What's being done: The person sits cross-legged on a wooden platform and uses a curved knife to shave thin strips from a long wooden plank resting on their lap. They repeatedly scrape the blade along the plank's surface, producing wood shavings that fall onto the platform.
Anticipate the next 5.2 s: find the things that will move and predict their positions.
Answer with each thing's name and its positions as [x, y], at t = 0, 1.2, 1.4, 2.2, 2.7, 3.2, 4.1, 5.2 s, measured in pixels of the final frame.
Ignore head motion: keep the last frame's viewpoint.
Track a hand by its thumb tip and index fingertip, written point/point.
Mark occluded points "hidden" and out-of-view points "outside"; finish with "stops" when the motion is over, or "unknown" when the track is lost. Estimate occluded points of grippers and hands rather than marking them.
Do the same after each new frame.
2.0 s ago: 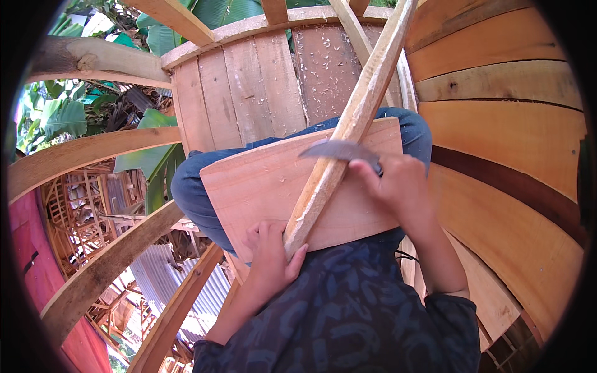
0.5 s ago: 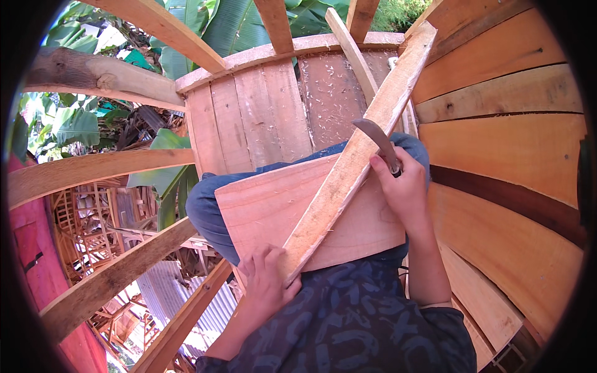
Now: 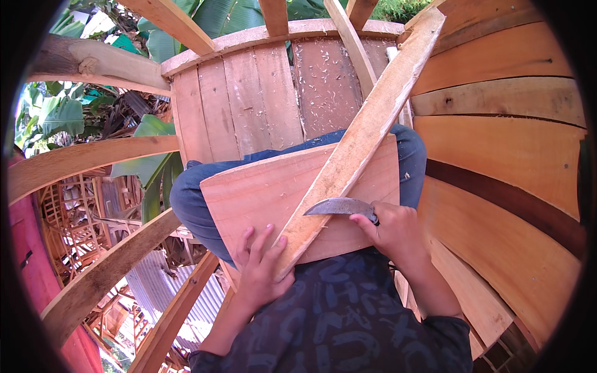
curved knife: [354, 207] [372, 191] [451, 145] [433, 149] [371, 193] [443, 137] [445, 146] [363, 195]
long pale wooden plank: [362, 140] [362, 144] [365, 144] [362, 149] [362, 148] [361, 147] [360, 150] [355, 150]
right hand: [352, 216]/[379, 218] [369, 198]/[399, 203] [439, 155]/[448, 176] [427, 164]/[442, 184] [362, 207]/[395, 211] [437, 151]/[446, 176] [437, 160]/[447, 180] [360, 203]/[387, 207]

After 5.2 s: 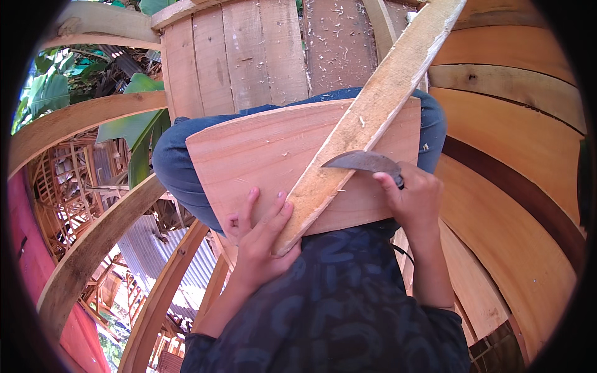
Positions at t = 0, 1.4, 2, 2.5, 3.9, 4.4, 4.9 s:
curved knife: [376, 163] [466, 116] [470, 121] [442, 118] [485, 123] [394, 159] [404, 148]
right hand: [373, 173]/[400, 180] [461, 135]/[469, 162] [466, 135]/[474, 166] [438, 135]/[448, 162] [478, 137]/[479, 170] [392, 172]/[419, 182] [399, 162]/[424, 174]

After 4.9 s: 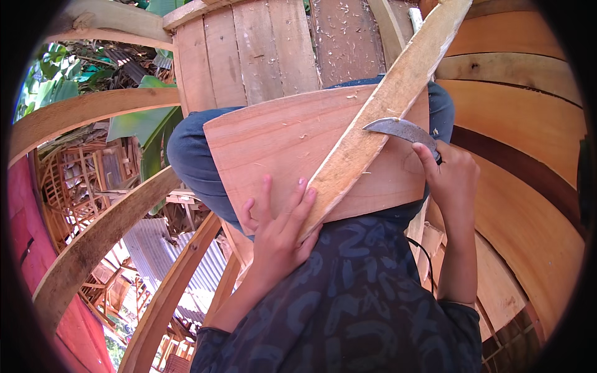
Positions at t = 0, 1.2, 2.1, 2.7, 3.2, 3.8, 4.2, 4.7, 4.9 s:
curved knife: [415, 133] [412, 126] [405, 132] [418, 141] [385, 146] [396, 126] [478, 94] [480, 83] [425, 119]
long pale wooden plank: [390, 101] [393, 96] [394, 98] [382, 96] [382, 87] [376, 92] [379, 91] [383, 92] [386, 91]
left hand: [317, 229]/[312, 190] [319, 226]/[314, 187] [317, 226]/[313, 189] [313, 227]/[306, 188] [310, 229]/[300, 191] [308, 234]/[298, 192] stops
right hand: [412, 146]/[436, 160] [410, 140]/[432, 158] [401, 153]/[423, 171] [419, 153]/[421, 166] [389, 157]/[407, 167] [399, 136]/[421, 148] [467, 102]/[471, 136] [464, 89]/[470, 121] [425, 130]/[440, 148]

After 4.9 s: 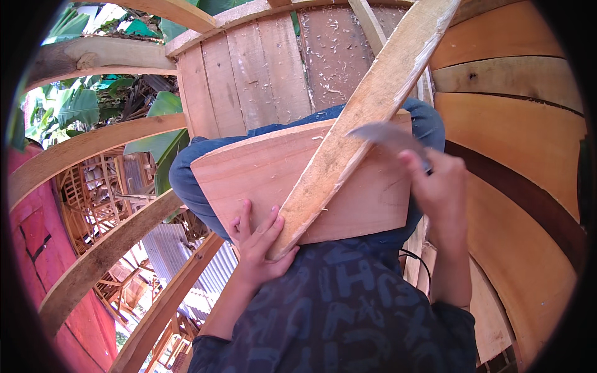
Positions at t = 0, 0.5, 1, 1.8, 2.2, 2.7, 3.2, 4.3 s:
curved knife: [403, 142] [422, 123] [416, 129] [389, 167] [388, 153] [392, 160] [397, 157] [409, 155]
long pale wooden plank: [368, 112] [379, 107] [379, 113] [379, 116] [378, 118] [381, 123] [378, 126] [381, 121]
right hand: [399, 156]/[423, 170] [408, 139]/[426, 154] [407, 144]/[420, 156] [392, 190]/[387, 193] [397, 197]/[402, 169] [406, 201]/[405, 177] [407, 200]/[405, 171] [418, 194]/[417, 169]

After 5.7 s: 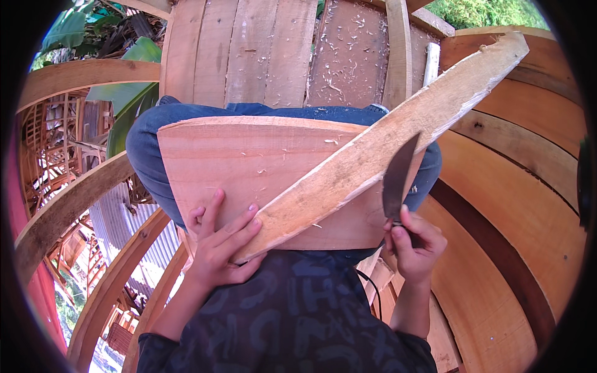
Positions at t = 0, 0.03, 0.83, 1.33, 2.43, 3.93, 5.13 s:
curved knife: [395, 190] [410, 188] [399, 188] [439, 179] [436, 181] [379, 191] [370, 196]
right hand: [395, 225]/[396, 207] [405, 223]/[411, 204] [392, 223]/[403, 200] [391, 226]/[403, 205] [394, 223]/[406, 207] [383, 226]/[396, 205] [375, 229]/[382, 213]

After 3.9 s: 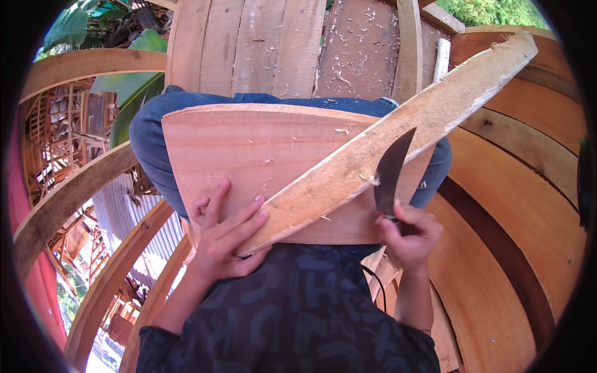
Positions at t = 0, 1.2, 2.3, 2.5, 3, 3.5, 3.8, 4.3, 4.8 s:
curved knife: [386, 185] [377, 190] [388, 187] [444, 179] [379, 196] [449, 183] [409, 206] [356, 206] [406, 193]
right hand: [390, 221]/[404, 200] [382, 224]/[390, 208] [383, 226]/[395, 208] [395, 224]/[407, 204] [379, 229]/[387, 212] [425, 217]/[434, 197] [393, 227]/[397, 216] [354, 229]/[376, 238] [394, 209]/[416, 228]

